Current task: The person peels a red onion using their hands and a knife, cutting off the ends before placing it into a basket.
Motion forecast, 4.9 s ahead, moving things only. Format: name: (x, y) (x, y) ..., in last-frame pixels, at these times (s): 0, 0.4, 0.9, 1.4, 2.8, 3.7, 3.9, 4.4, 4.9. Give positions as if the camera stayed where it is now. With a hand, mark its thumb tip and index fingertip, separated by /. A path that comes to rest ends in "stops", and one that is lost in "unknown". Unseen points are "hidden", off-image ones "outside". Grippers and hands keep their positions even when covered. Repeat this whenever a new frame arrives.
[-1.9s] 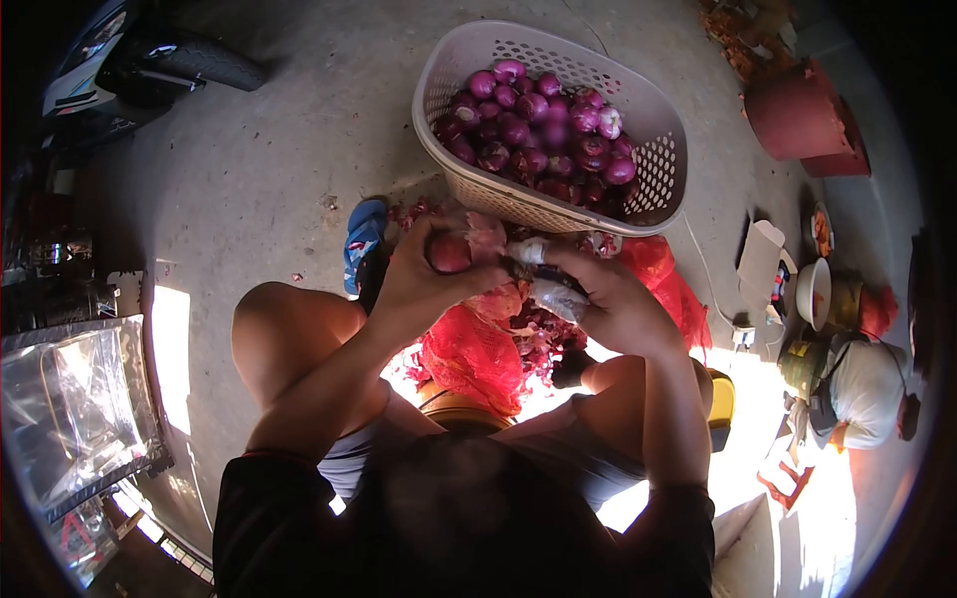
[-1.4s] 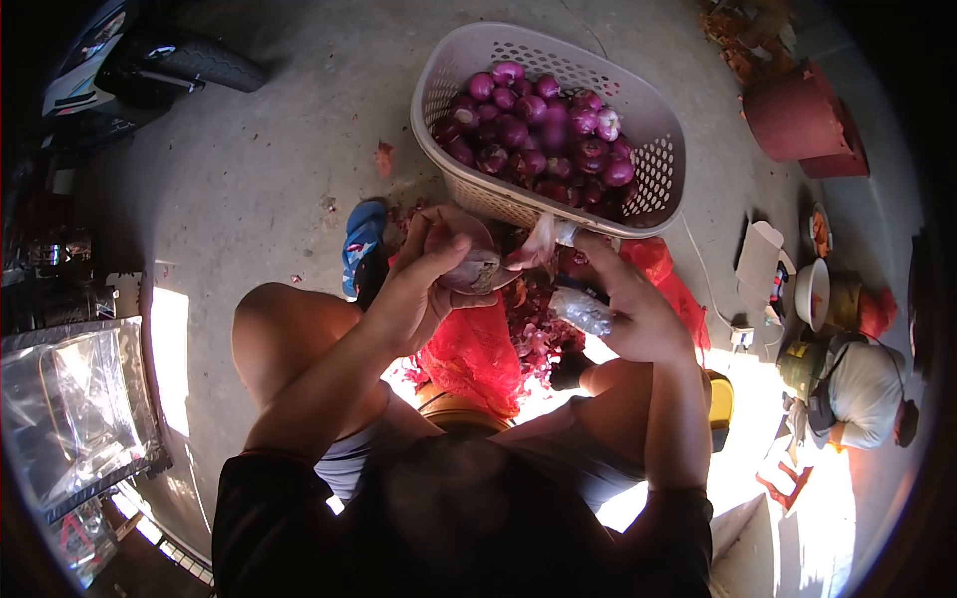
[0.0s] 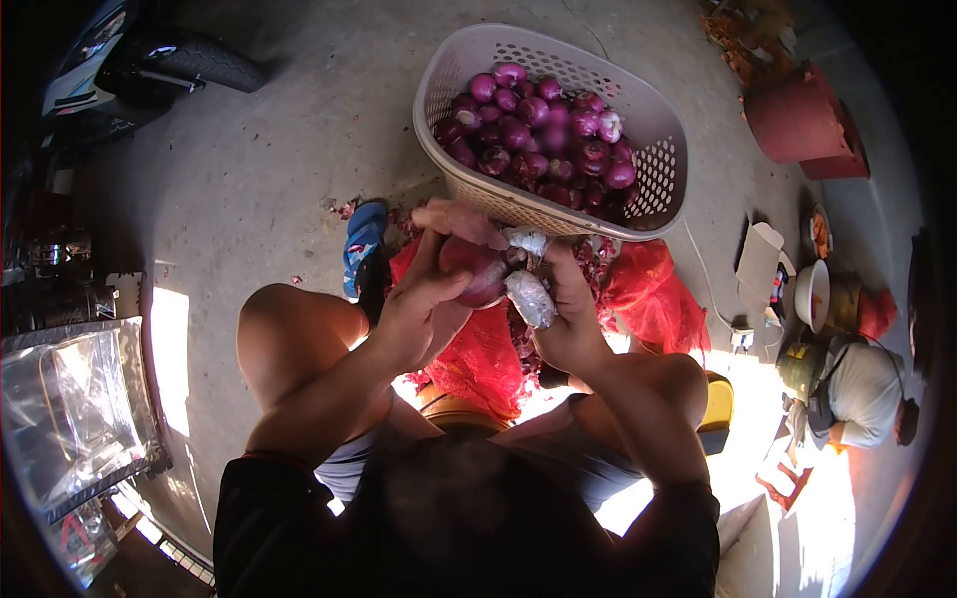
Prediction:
red onion: (474, 271) (459, 245) (443, 219) (447, 219) (474, 243) (466, 232) (458, 235) (472, 245) (466, 228)
left hand: (457, 273)/(475, 207) (411, 213)/(464, 194) (398, 198)/(438, 177) (420, 206)/(446, 179) (455, 226)/(471, 200) (451, 239)/(466, 187) (469, 277)/(456, 187) (469, 285)/(490, 216) (467, 277)/(461, 177)
right hand: (505, 296)/(513, 239) (538, 279)/(543, 225) (552, 290)/(560, 237) (550, 298)/(539, 266) (556, 311)/(545, 269) (574, 305)/(554, 263) (585, 311)/(553, 266) (583, 309)/(536, 261) (556, 315)/(526, 274)

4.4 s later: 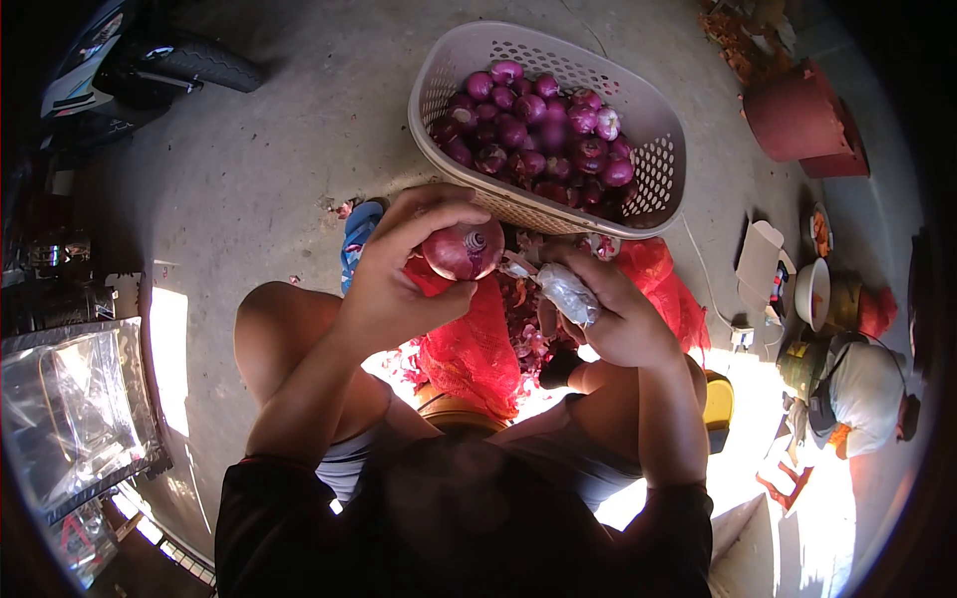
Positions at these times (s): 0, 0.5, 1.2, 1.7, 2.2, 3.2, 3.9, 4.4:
red onion: (462, 244) (455, 227) (436, 215) (449, 228) (447, 223) (421, 205) (456, 230) (469, 244)
small knife with blue handle: (532, 274) (525, 271) (550, 272) (522, 278) (524, 268) (567, 258) (555, 298) (566, 306)
left hand: (461, 285)/(480, 214) (457, 276)/(450, 174) (465, 268)/(410, 172) (489, 296)/(430, 191) (489, 296)/(421, 194) (430, 255)/(379, 172) (460, 270)/(453, 158) (466, 290)/(479, 188)
right hand: (577, 309)/(529, 260) (549, 315)/(518, 273) (543, 300)/(546, 233) (520, 311)/(518, 234) (506, 296)/(515, 229) (551, 243)/(550, 197) (571, 304)/(538, 260) (566, 302)/(541, 252)

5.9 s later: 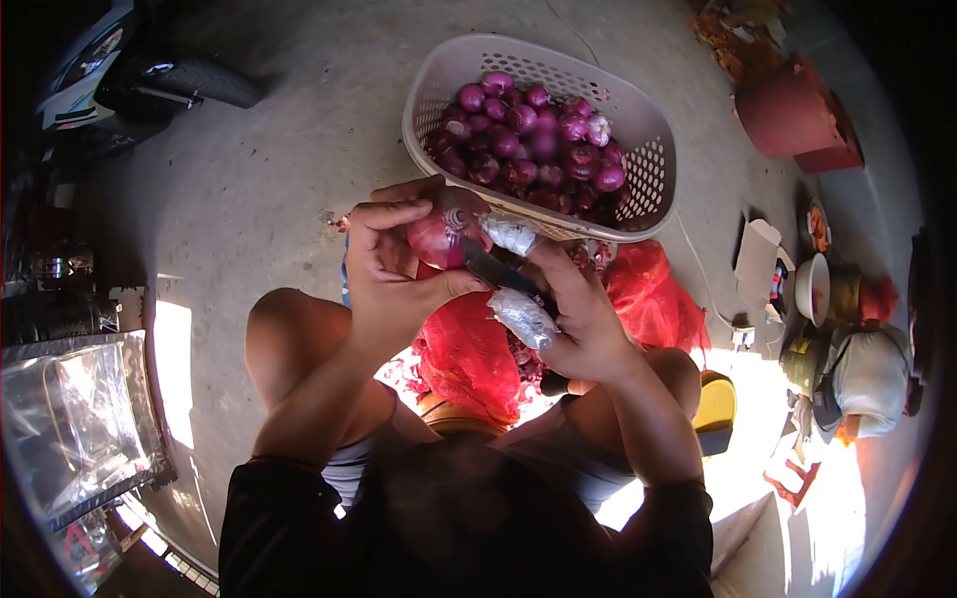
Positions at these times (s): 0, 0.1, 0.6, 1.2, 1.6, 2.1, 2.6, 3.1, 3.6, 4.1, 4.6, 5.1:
small knife with blue handle: (511, 280) (512, 275) (513, 261) (504, 271) (500, 280) (506, 276) (500, 283) (505, 278) (509, 278) (519, 268) (535, 277) (570, 249)
left hand: (480, 290)/(421, 203) (481, 293)/(421, 206) (481, 289)/(409, 216) (480, 286)/(401, 221) (477, 286)/(398, 221) (482, 285)/(401, 223) (478, 281)/(398, 214) (483, 291)/(419, 215) (482, 288)/(433, 218) (482, 287)/(428, 216) (478, 288)/(413, 209) (463, 282)/(387, 204)
right hand: (524, 316)/(512, 236) (525, 313)/(513, 236) (503, 297)/(509, 228) (504, 308)/(502, 241) (497, 316)/(497, 239) (504, 311)/(493, 243) (504, 319)/(500, 235) (524, 316)/(506, 236) (522, 315)/(510, 237) (512, 301)/(510, 235) (523, 303)/(532, 230) (554, 282)/(571, 208)

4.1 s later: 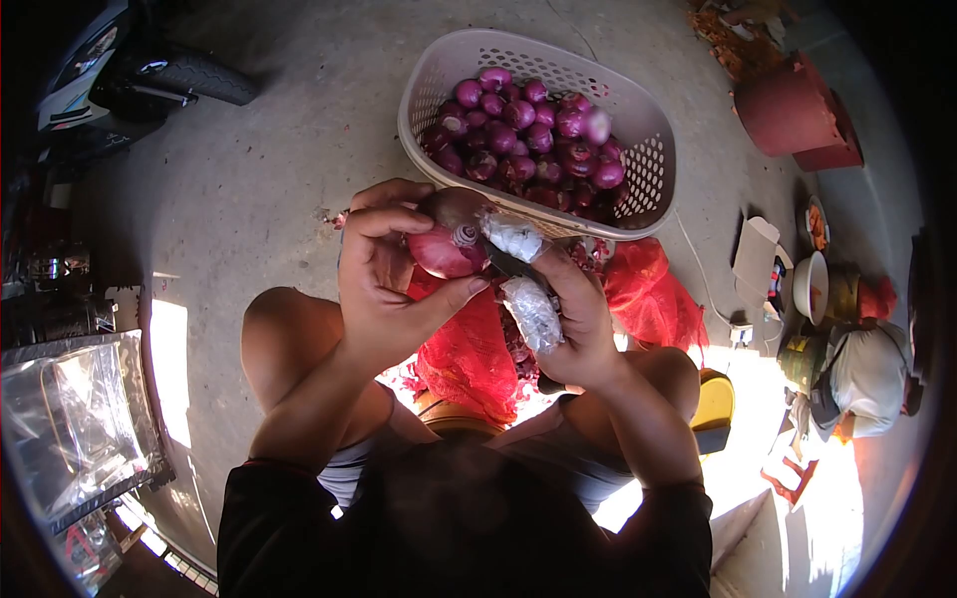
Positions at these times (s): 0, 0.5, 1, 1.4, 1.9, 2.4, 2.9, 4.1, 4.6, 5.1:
red onion: (452, 233) (451, 233) (431, 227) (452, 243) (446, 230) (439, 225) (430, 210) (462, 250) stops
small knife with blue handle: (517, 269) (534, 279) (570, 250) (524, 280) (519, 284) (538, 250) (542, 280) (545, 249) (515, 286) (537, 271)
left hand: (480, 289)/(423, 216) (475, 290)/(408, 209) (459, 285)/(380, 205) (481, 297)/(402, 237) (484, 291)/(391, 232) (461, 282)/(382, 213) (411, 247)/(402, 156) (456, 259)/(477, 195) (454, 244)/(480, 195) (447, 240)/(475, 190)
right hand: (510, 303)/(509, 235) (521, 306)/(532, 230) (554, 284)/(571, 207) (508, 312)/(532, 232) (515, 312)/(540, 228) (531, 285)/(546, 211) (521, 305)/(548, 223) (539, 282)/(544, 228) (507, 315)/(506, 266) (514, 296)/(516, 247)

